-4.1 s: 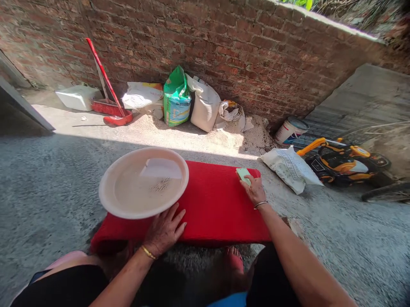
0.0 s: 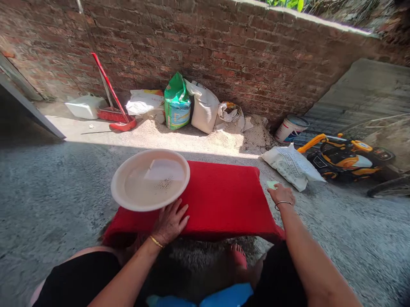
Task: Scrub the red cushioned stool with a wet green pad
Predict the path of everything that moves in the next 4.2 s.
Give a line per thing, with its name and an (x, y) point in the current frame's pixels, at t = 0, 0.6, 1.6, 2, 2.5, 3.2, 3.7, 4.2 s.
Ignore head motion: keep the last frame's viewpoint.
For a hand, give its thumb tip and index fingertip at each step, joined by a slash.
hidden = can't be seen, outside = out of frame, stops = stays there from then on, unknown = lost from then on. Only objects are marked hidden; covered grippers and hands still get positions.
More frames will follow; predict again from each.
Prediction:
light green scrub pad: (272, 185) (216, 182) (263, 190) (197, 203) (206, 201) (244, 207) (280, 219) (276, 222)
right hand: (269, 187)/(275, 186) (215, 189)/(217, 182) (253, 195)/(256, 192) (196, 216)/(199, 203) (206, 209)/(211, 200) (241, 215)/(248, 210) (273, 221)/(281, 223) (271, 223)/(277, 225)

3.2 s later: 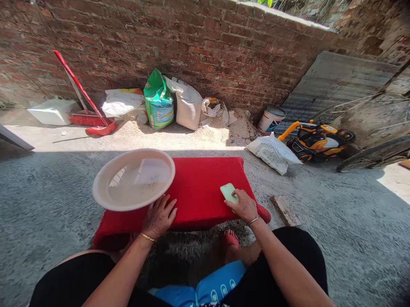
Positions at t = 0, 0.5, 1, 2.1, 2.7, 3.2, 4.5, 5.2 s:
light green scrub pad: (229, 194) (261, 199) (257, 202) (252, 192) (258, 206) (184, 217) (157, 222) (174, 203)
left hand: (174, 209)/(177, 201) (175, 208)/(177, 200) (174, 209)/(177, 202) (175, 209)/(176, 201) (175, 208)/(176, 201) (165, 217)/(173, 214) (123, 224)/(122, 223) (126, 225)/(126, 219)
right hand: (227, 201)/(233, 197) (255, 202)/(262, 203) (252, 203)/(258, 205) (244, 197)/(252, 196) (251, 210)/(260, 209) (182, 229)/(190, 217) (156, 235)/(165, 221) (172, 197)/(180, 200)

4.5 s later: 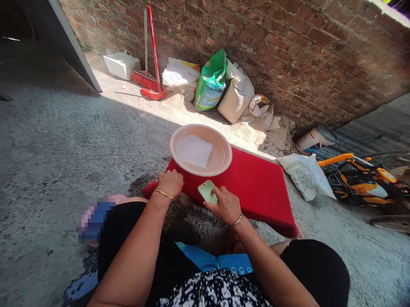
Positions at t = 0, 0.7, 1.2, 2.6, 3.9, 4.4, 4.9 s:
light green scrub pad: (208, 192) (222, 182) (219, 181) (234, 186) hidden (273, 208) (223, 181)
left hand: (182, 182)/(179, 180) (185, 184)/(182, 179) (185, 185)/(182, 179) (201, 195)/(200, 190) unknown
right hand: (207, 202)/(213, 193) (223, 177)/(225, 181) (217, 179)/(219, 179) (227, 193)/(234, 188) unknown

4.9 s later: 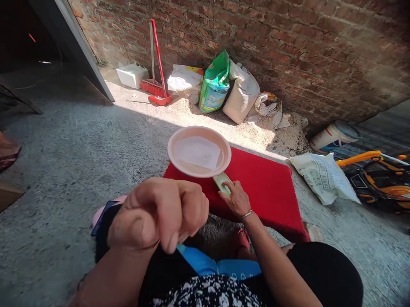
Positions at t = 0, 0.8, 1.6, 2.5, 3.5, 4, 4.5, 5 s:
light green scrub pad: (223, 182) (283, 197) (308, 223) (308, 227) (275, 211) (298, 211) (288, 205) (270, 191)
right hand: (224, 192)/(226, 185) (277, 202)/(281, 197) (300, 226)/(303, 220) (303, 236)/(310, 227) (272, 221)/(279, 208) (292, 219)/(298, 212) (283, 213)/(287, 206) (267, 200)/(272, 194)

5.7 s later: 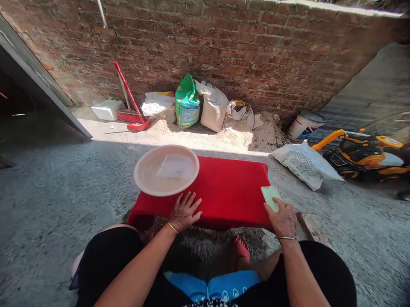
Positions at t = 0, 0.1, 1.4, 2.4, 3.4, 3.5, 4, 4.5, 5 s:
light green scrub pad: (271, 198) (259, 196) (233, 190) (243, 180) (264, 175) (275, 179) (223, 173) (275, 171) (210, 183)
left hand: (200, 211)/(201, 200) (200, 211)/(201, 200) (195, 209)/(198, 196) (188, 221)/(196, 203) unknown
right hand: (267, 203)/(273, 199) (256, 202)/(261, 196) (235, 200)/(236, 191) (243, 189)/(245, 182) (261, 180)/(266, 176) (270, 181)/(276, 179) (227, 181)/(226, 173) (267, 175)/(275, 174) (212, 191)/(212, 183)

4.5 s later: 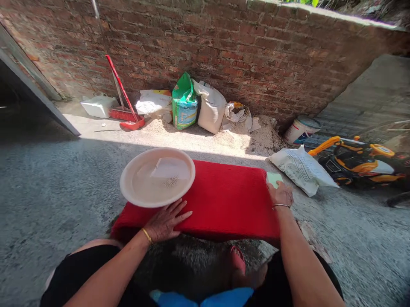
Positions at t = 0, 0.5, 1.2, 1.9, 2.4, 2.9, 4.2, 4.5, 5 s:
light green scrub pad: (274, 179) (206, 190) (242, 175) (273, 181) (263, 175) (265, 176) (205, 194) (199, 196) (198, 194)
right hand: (266, 183)/(274, 182) (207, 200)/(208, 190) (239, 181)/(245, 176) (268, 184)/(275, 182) (260, 180)/(265, 178) (260, 181)/(266, 179) (206, 205)/(207, 197) (202, 207)/(202, 198) (195, 203)/(200, 197)

